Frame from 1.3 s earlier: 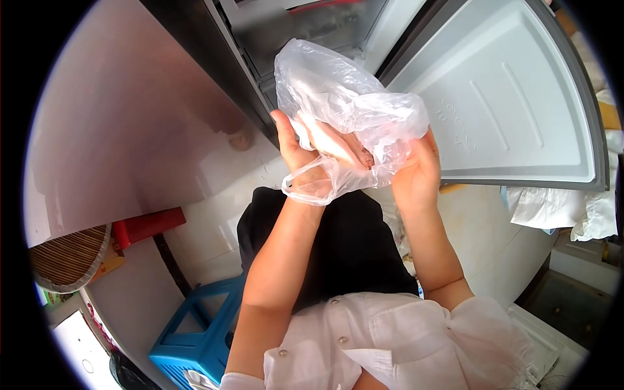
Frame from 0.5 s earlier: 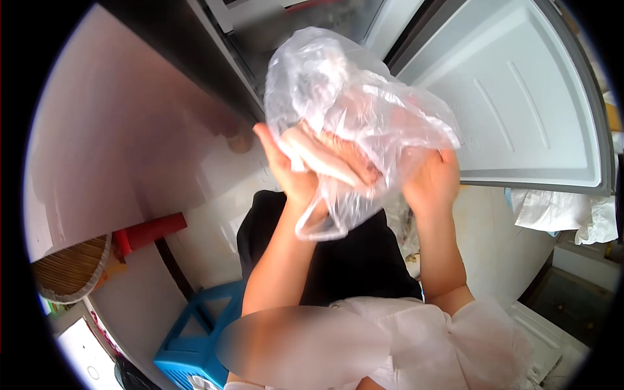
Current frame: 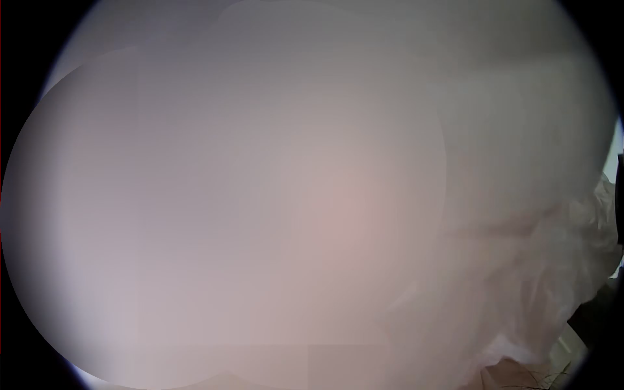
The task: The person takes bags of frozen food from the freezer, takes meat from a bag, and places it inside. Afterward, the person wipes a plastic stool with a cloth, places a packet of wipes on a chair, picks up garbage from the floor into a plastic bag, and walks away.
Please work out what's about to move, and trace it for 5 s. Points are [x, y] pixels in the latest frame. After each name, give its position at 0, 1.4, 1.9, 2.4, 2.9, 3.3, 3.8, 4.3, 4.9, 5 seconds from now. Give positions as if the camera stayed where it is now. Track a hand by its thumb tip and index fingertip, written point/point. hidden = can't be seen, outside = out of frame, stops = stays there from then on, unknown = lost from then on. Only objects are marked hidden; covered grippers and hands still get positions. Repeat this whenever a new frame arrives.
clear plastic bag of raw meat: [331, 205] [419, 131] [428, 161] [443, 154] [429, 172] [425, 150] [424, 156] [388, 131] [380, 89] [376, 69]
left hand: [220, 238]/[263, 175] [332, 133]/[375, 121] [400, 180]/[402, 117] [432, 178]/[423, 115] [420, 140]/[421, 134] [407, 130]/[395, 114] [408, 134]/[415, 119] [344, 117]/[382, 100] [345, 107]/[360, 69] [346, 114]/[337, 61]
right hand: [522, 166]/[482, 129] [460, 165]/[452, 126] [458, 168]/[431, 151] [473, 147]/[435, 138] [435, 127]/[406, 56] [523, 161]/[409, 106] [464, 137]/[438, 127] [414, 122]/[401, 108] [422, 126]/[406, 93] [436, 86]/[410, 58]

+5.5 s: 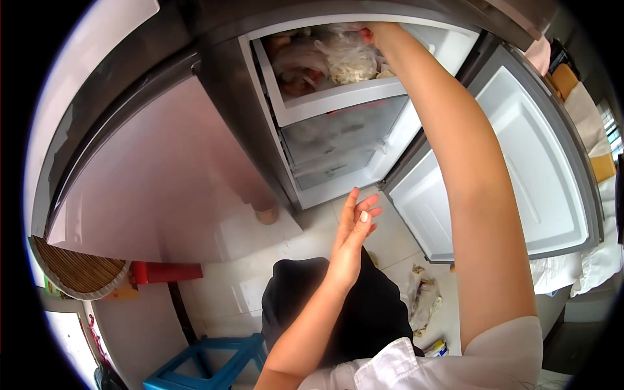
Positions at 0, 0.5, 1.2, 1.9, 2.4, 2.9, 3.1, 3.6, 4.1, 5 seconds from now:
yellow, blue and white wipes packet: [436, 348] [436, 348] [436, 348] [436, 348] [436, 348] [433, 356] [432, 357] [457, 357] [272, 378] [212, 345]
right hand: [350, 10]/[349, 13] [360, 14]/[367, 2] unknown

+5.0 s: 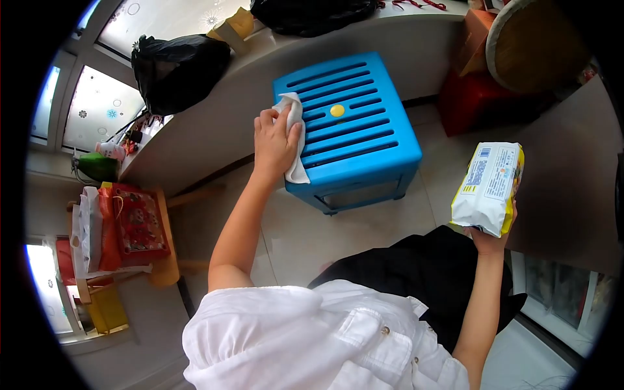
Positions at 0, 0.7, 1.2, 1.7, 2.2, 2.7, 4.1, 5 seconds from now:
white cloth: [293, 136] [375, 92] [266, 87] [344, 54] [404, 125] [370, 109] [274, 92] [352, 137]
left hand: [300, 124]/[294, 110] [381, 85]/[383, 71] [266, 79]/[260, 69] [359, 64]/[349, 47] [395, 120]/[392, 118] [361, 100]/[351, 80] [278, 102]/[272, 94] [344, 155]/[363, 147]

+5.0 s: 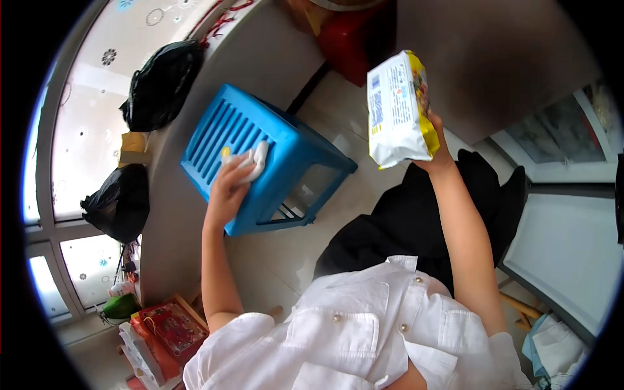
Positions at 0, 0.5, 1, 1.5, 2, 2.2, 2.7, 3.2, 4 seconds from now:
yellow, blue and white wipes packet: [401, 109] [332, 113] [245, 154] [173, 214] [215, 327] [230, 355] [217, 352] [216, 353] [205, 304]
white cloth: [251, 163] [226, 191] stops
left hand: [247, 184]/[255, 167] [250, 168]/[226, 125] [241, 177]/[254, 142] [155, 239]/[165, 215] [212, 337]/[217, 331] [228, 366]/[230, 360] [214, 351]/[220, 358] [216, 352]/[223, 353] [202, 309]/[208, 307]
right hand: [430, 106]/[397, 95] [340, 148]/[335, 103] [282, 204]/[256, 115] [348, 137]/[344, 107] [336, 141]/[334, 117] [340, 138]/[339, 115] [350, 140]/[349, 119] [357, 141]/[354, 122] [348, 139]/[344, 121]

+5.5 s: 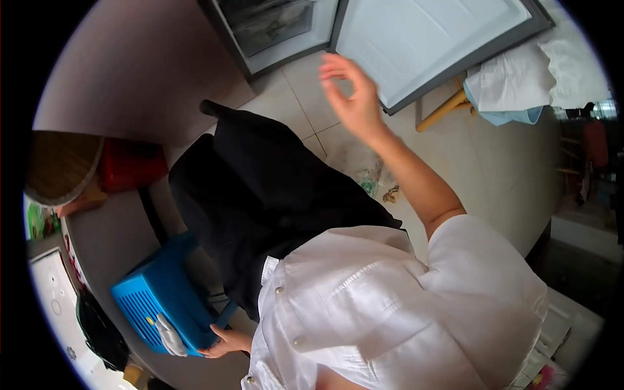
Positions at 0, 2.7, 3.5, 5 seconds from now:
freezer door with white lining: [429, 41] hidden [260, 15] [260, 15]
blue plastic stool: [171, 302] [166, 288] stops
clear plastic bag with green print: [359, 171] [359, 171] [359, 171] [405, 149]

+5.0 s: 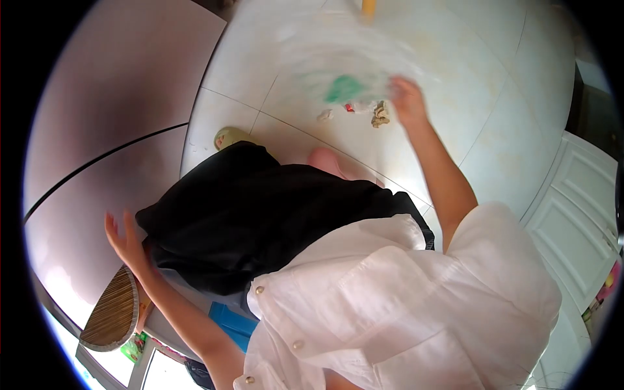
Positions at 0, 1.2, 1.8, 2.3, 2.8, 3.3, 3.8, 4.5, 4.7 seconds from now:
clear plastic bag with green print: [341, 76] [409, 166] hidden hidden hidden hidden hidden [423, 308] [423, 308]
left hand: [127, 214]/[112, 211] [254, 344]/[249, 342] [191, 268]/[181, 270] [266, 194]/[252, 169] [303, 159]/[302, 146] [263, 161]/[262, 152] [203, 9]/[195, 7] [118, 304]/[104, 263] [383, 186]/[384, 176]
right hand: [397, 82]/[395, 80] [401, 158]/[407, 155] [274, 131]/[274, 113] [314, 261]/[299, 96] [539, 170]/[531, 160] [536, 199]/[534, 183] [557, 169]/[553, 166] [544, 247]/[549, 228] [421, 190]/[422, 179]

